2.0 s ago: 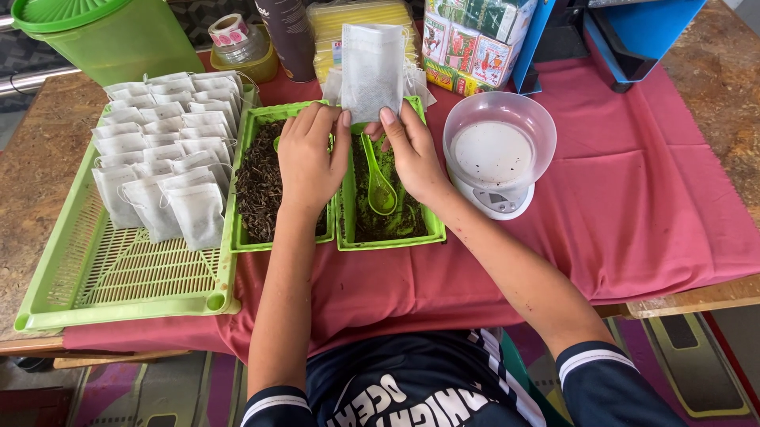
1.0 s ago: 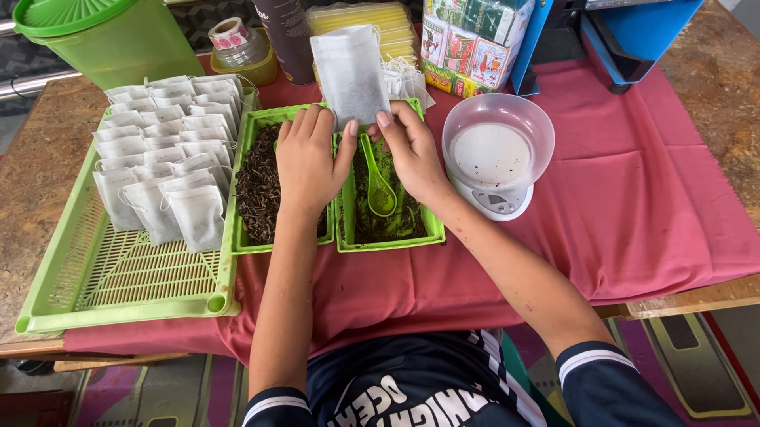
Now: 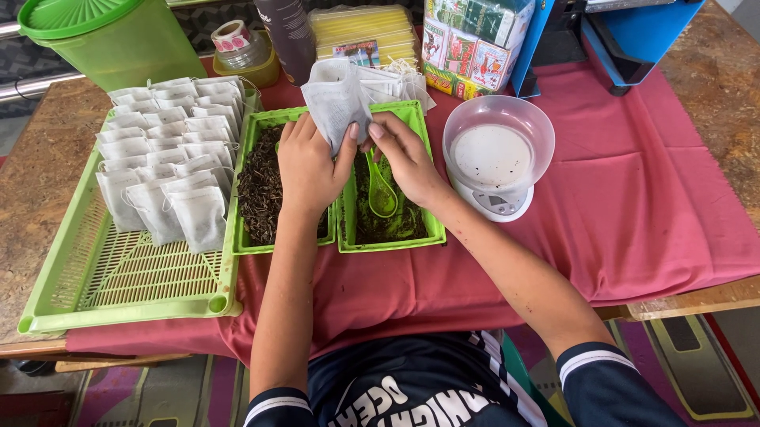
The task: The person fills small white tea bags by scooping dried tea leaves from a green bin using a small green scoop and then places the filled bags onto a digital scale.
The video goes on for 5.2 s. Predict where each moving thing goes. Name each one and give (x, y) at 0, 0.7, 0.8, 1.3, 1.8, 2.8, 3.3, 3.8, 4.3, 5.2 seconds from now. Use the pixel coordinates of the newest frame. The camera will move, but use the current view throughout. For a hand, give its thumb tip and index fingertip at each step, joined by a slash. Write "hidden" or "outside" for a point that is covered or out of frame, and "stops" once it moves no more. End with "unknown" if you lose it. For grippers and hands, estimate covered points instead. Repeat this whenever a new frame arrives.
white tea bag: (337, 106) (355, 116) (357, 115) (359, 119) (357, 117) (358, 117) (356, 108) (360, 98) (349, 90) (357, 75)
left hand: (354, 127)/(336, 137) (364, 139)/(346, 143) (360, 135)/(344, 140) (355, 132)/(344, 146) (349, 135)/(343, 144) (361, 132)/(349, 138) (365, 135)/(345, 138) (364, 135)/(344, 150) (356, 129)/(338, 149) (353, 127)/(344, 141)
right hand: (376, 128)/(360, 128) (376, 124)/(366, 120) (376, 123)/(369, 119) (376, 123)/(370, 117) (374, 124)/(366, 116) (372, 131)/(368, 126) (370, 131)/(365, 119) (374, 119)/(370, 121) (373, 124)/(366, 126) (381, 121)/(374, 120)

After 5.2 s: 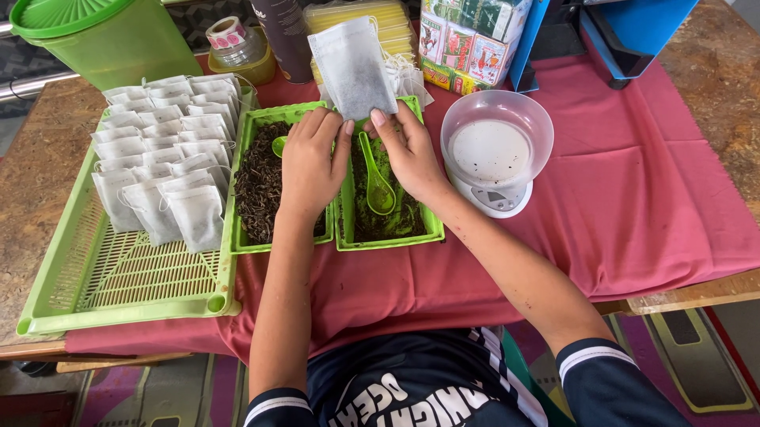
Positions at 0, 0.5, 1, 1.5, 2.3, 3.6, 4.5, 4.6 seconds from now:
white tea bag: (353, 70) (345, 87) (359, 96) (354, 105) (355, 113) (356, 122) (368, 115) (365, 112)
left hand: (349, 123)/(341, 138) (355, 126)/(331, 138) (357, 128)/(340, 140) (357, 132)/(335, 134) (358, 127)/(339, 139) (350, 134)/(334, 144) (374, 146)/(348, 155) (371, 142)/(345, 153)
right hand: (378, 117)/(370, 115) (368, 132)/(361, 126) (374, 123)/(368, 119) (372, 126)/(368, 114) (370, 126)/(366, 109) (368, 128)/(368, 119) (380, 115)/(377, 109) (379, 118)/(376, 111)

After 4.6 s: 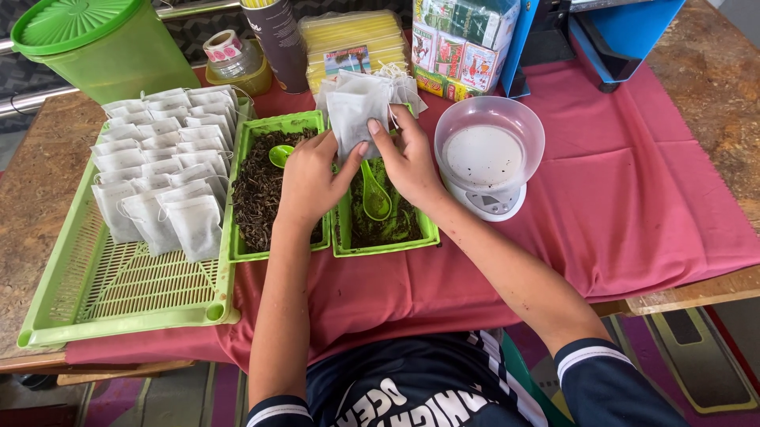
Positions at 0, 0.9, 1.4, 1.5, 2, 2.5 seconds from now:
white tea bag: (359, 119) (348, 96) (334, 86) (334, 87) (327, 114) (333, 118)
left hand: (366, 149)/(341, 160) (357, 141)/(335, 162) (340, 131)/(332, 151) (342, 133)/(331, 151) (347, 138)/(325, 142) (345, 139)/(330, 142)
right hand: (373, 124)/(369, 118) (372, 124)/(364, 137) (368, 127)/(360, 137) (368, 127)/(360, 138) (359, 139)/(360, 154) (362, 137)/(359, 136)

